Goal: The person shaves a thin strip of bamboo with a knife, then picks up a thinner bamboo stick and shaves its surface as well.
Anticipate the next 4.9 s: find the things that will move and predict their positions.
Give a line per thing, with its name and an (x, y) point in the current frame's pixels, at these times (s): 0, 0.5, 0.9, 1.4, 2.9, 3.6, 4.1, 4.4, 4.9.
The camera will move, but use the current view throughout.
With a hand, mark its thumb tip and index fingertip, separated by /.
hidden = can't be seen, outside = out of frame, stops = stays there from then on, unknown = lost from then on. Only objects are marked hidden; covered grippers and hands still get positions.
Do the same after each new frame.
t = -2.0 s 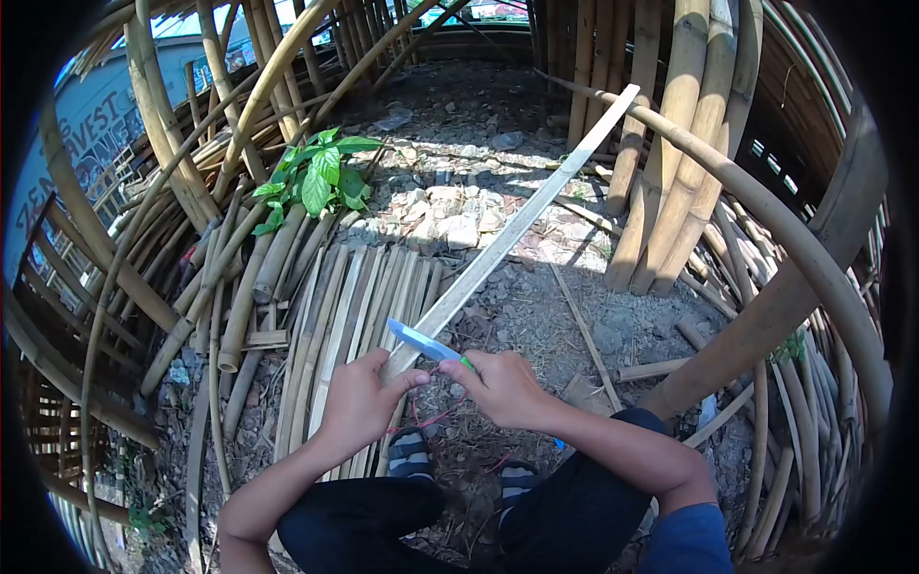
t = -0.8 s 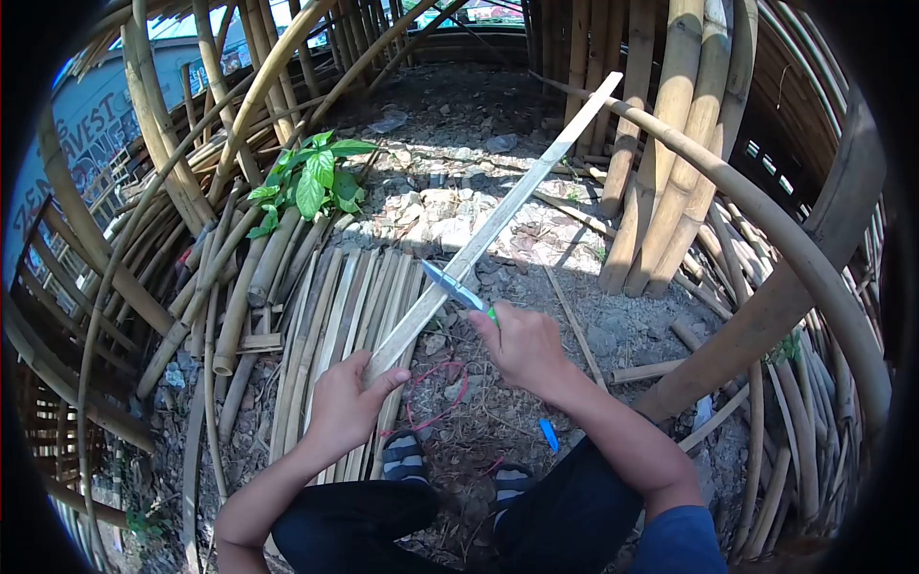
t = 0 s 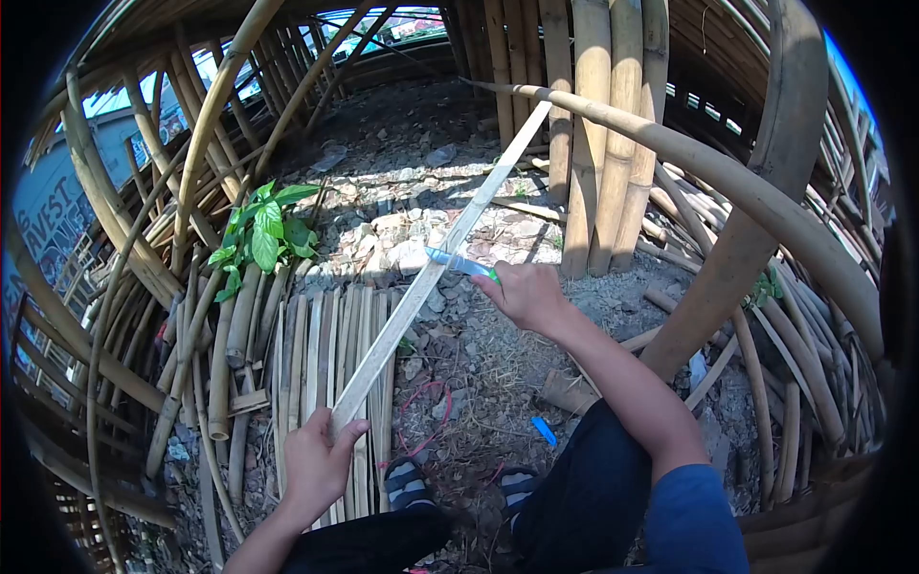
long flat bamboo strip: (428, 278) (416, 327) (394, 351) (400, 343) (403, 355) (405, 350) (414, 352) (420, 362) (420, 362)
green-handled knife: (475, 268) (570, 215) (471, 301) (495, 264) (457, 313) (489, 290) (526, 241) (541, 239) (531, 256)
left hand: (365, 423)/(331, 445) (338, 466)/(306, 483) (310, 493)/(291, 511) (305, 505)/(280, 505) (308, 501)/(291, 504) (307, 503)/(292, 510) (309, 507)/(293, 508) (313, 509)/(295, 516) (306, 513)/(291, 503)
right hand: (478, 279)/(506, 287) (579, 223)/(585, 250) (474, 307)/(494, 323) (496, 274)/(514, 289) (464, 319)/(486, 333) (492, 295)/(513, 310) (530, 246)/(545, 270) (546, 245)/(558, 267) (535, 264)/(550, 281)

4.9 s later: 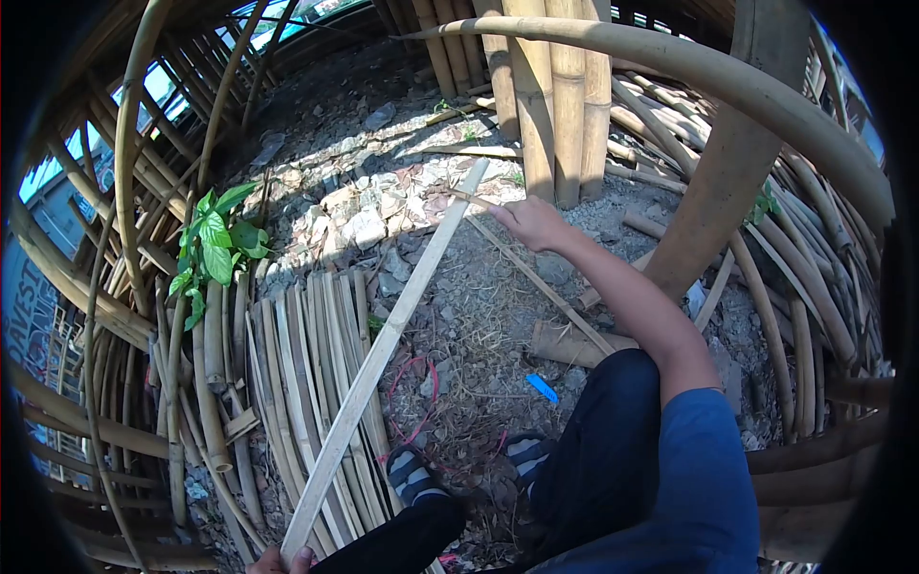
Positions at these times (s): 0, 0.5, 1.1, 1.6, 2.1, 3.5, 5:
long flat bamboo strip: (379, 356) (391, 376) (345, 343) (356, 349) (360, 352) (362, 350) (377, 363)
green-handled knife: (484, 204) (516, 192) (455, 200) (392, 301) (441, 223) (446, 217) (471, 197)
left hand: (301, 552)/(286, 541) (311, 553)/(293, 551) (291, 540)/(297, 553) (295, 541)/(300, 554) (298, 541)/(303, 561) (299, 544)/(306, 565) (302, 547)/(310, 570)
right hand: (490, 212)/(512, 227) (518, 194)/(540, 213) (466, 212)/(484, 233) (402, 312)/(430, 306) (449, 237)/(471, 250) (453, 234)/(474, 247) (480, 205)/(498, 220)

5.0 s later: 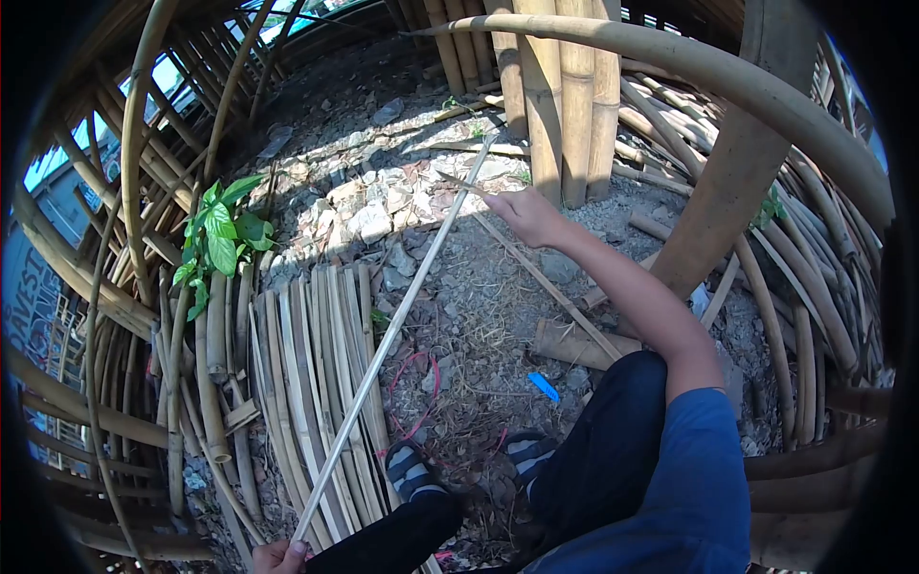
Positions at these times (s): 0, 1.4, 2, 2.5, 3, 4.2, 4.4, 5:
long flat bamboo strip: (379, 356) (409, 350) (325, 343) (333, 362) (319, 365) (343, 358) (328, 355) (322, 348)
green-handled knife: (478, 192) (558, 179) (401, 314) (333, 438) (335, 421) (332, 447) (362, 334) (358, 336)
left hand: (298, 539)/(305, 562) (304, 545)/(304, 569) (283, 501)/(267, 533) (303, 485)/(279, 509) (296, 487)/(278, 516) (299, 490)/(297, 522) (292, 489)/(295, 522) (285, 487)/(295, 522)
right hand: (487, 200)/(504, 216) (559, 185)/(563, 208) (408, 332)/(437, 342) (337, 456)/(385, 457) (339, 438)/(386, 437) (337, 459)/(383, 452) (364, 352)/(411, 359) (359, 357)/(406, 367)

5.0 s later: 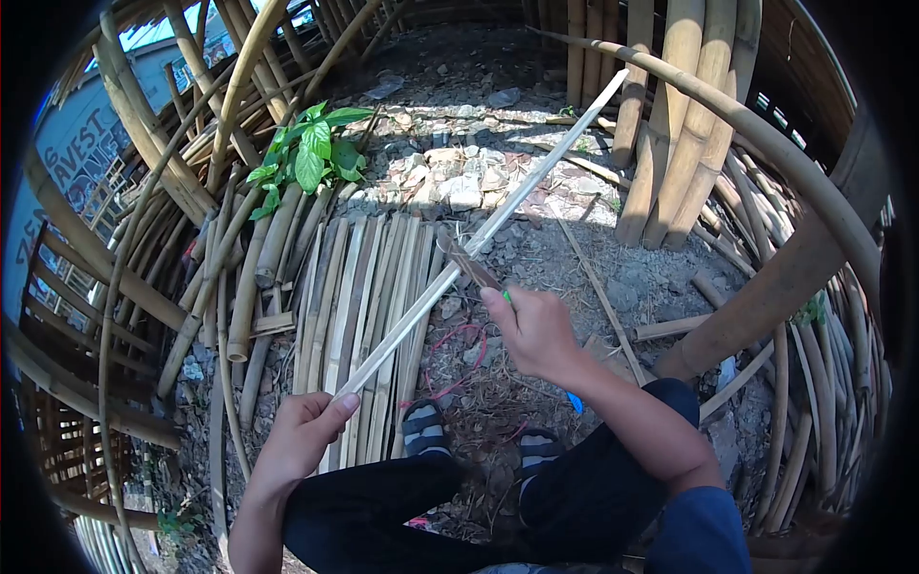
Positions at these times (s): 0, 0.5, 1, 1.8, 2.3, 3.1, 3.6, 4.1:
long flat bamboo strip: (448, 277) (470, 266) (473, 284) (471, 280) (470, 284) (457, 271) (459, 281) (449, 277)
green-handled knife: (484, 278) (447, 322) (440, 358) (471, 313) (456, 346) (498, 268) (476, 314) (510, 247)
left hand: (354, 396)/(343, 436) (362, 395)/(348, 438) (360, 405)/(351, 445) (356, 409)/(344, 448) (359, 411)/(347, 447) (354, 407)/(336, 436) (353, 417)/(327, 446) (342, 417)/(317, 447)
right hand: (482, 296)/(511, 321) (455, 323)/(494, 333) (443, 373)/(476, 379) (473, 330)/(505, 351) (465, 351)/(499, 364) (500, 281)/(532, 302) (474, 331)/(503, 353) (508, 269)/(533, 289)

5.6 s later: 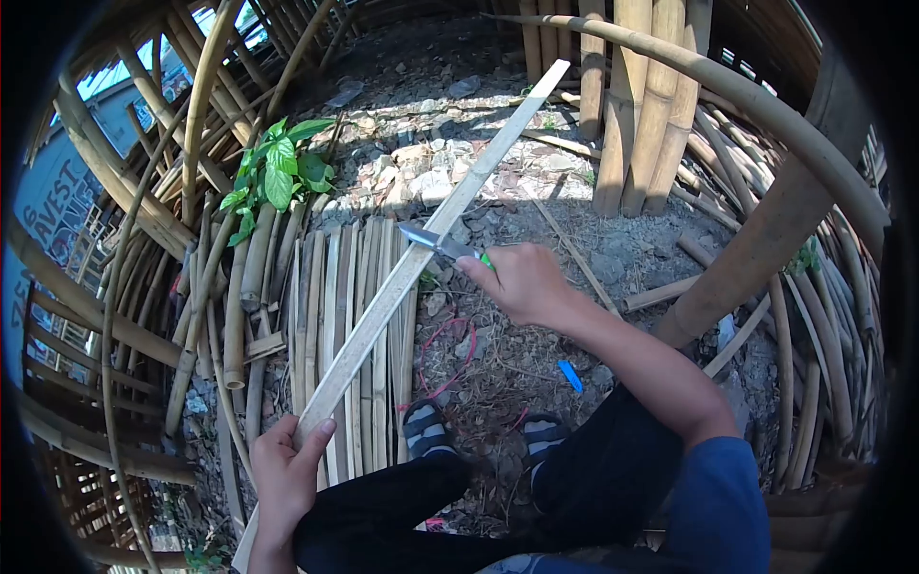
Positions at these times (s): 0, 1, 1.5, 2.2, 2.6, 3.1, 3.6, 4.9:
long flat bamboo strip: (412, 264) (406, 266) (412, 266) (400, 260) (422, 235) (434, 239) (425, 249) (409, 284)
green-handled knife: (459, 251) (457, 252) (466, 246) (483, 277) (652, 239) (656, 284) (652, 286) (664, 298)
left hand: (329, 424)/(312, 453) (326, 426)/(317, 451) (325, 431)/(318, 457) (326, 418)/(322, 443) (328, 392)/(326, 421) (346, 374)/(338, 404) (349, 372)/(340, 401) (346, 386)/(340, 402)
right hand: (463, 265)/(500, 278) (456, 270)/(492, 285) (467, 258)/(498, 268) (486, 293)/(516, 287) (665, 230)/(634, 229) (654, 278)/(652, 281) (658, 267)/(663, 277) (662, 290)/(660, 294)

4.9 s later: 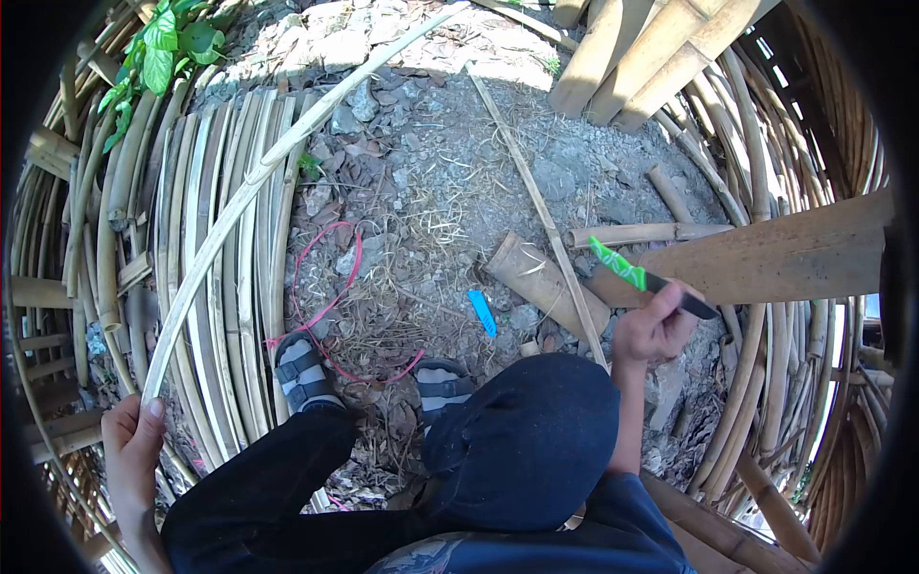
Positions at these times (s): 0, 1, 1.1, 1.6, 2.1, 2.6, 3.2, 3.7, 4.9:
long flat bamboo strip: (237, 205) (258, 195) (258, 192) (260, 193) (261, 183) (256, 210) (236, 202) (163, 207) (169, 184)
green-handled knife: (649, 281) (584, 282) (601, 296) (590, 288) (652, 294) (617, 312) (700, 251) (268, 114) (397, 63)
left hand: (155, 400)/(160, 413) (155, 402)/(159, 412) (162, 406)/(167, 422) (158, 403)/(161, 428) (151, 407)/(157, 428) (161, 414)/(165, 449) (153, 448)/(169, 478) (139, 487)/(156, 510) (137, 475)/(152, 503)
right hand: (651, 271)/(643, 272) (595, 288)/(592, 290) (615, 293)/(612, 292) (637, 299)/(632, 297) (688, 277)/(671, 288) (659, 302)/(644, 307) (726, 249)/(659, 256) (273, 150)/(385, 142) (384, 96)/(454, 144)

